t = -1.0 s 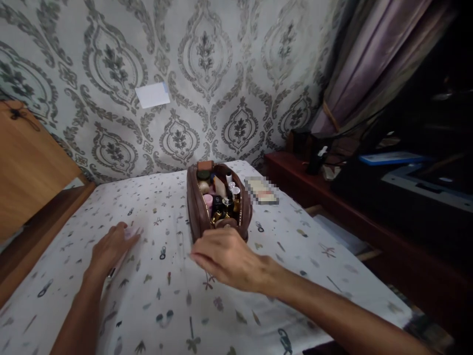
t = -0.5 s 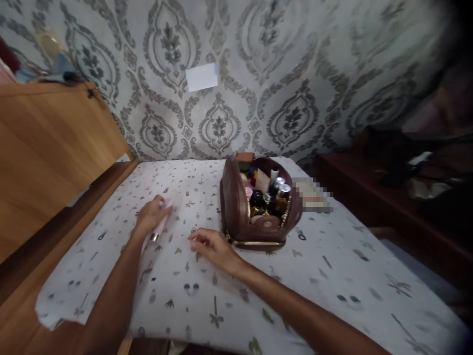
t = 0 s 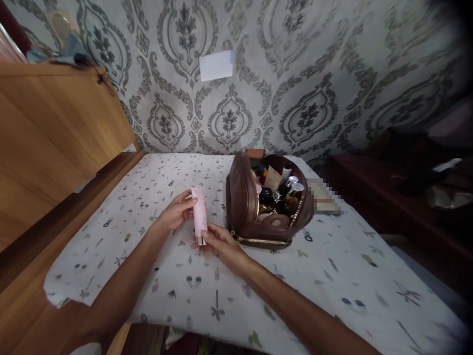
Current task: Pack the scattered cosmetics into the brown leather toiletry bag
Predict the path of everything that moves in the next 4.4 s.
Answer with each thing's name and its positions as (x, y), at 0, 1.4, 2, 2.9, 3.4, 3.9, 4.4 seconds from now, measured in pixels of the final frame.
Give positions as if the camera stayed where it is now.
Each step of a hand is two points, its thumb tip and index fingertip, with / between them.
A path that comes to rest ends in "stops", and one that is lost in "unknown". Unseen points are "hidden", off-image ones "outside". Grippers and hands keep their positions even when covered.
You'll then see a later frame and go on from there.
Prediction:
pink cosmetic tube with silver cap: (200, 216) (195, 214) (196, 214) (194, 211) (192, 212) (192, 214) (188, 216)
left hand: (199, 199)/(199, 194) (187, 189)/(192, 200) (183, 196)/(188, 194) (184, 194)/(186, 194) (180, 195)/(184, 194) (177, 191)/(185, 195) (173, 202)/(182, 194)
right hand: (201, 232)/(195, 229) (204, 229)/(203, 220) (205, 228)/(205, 221) (206, 226)/(202, 221) (206, 225)/(203, 224) (203, 231)/(203, 218) (203, 230)/(206, 216)

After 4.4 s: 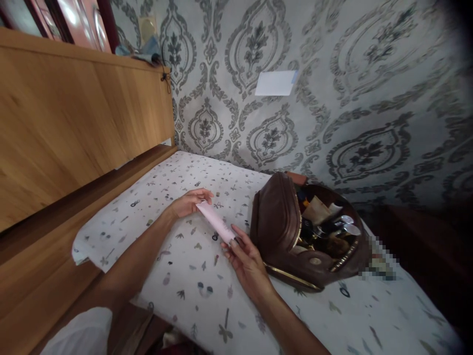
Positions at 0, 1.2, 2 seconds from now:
left hand: (202, 203)/(212, 197) (207, 203)/(215, 206) (210, 207)/(217, 208)

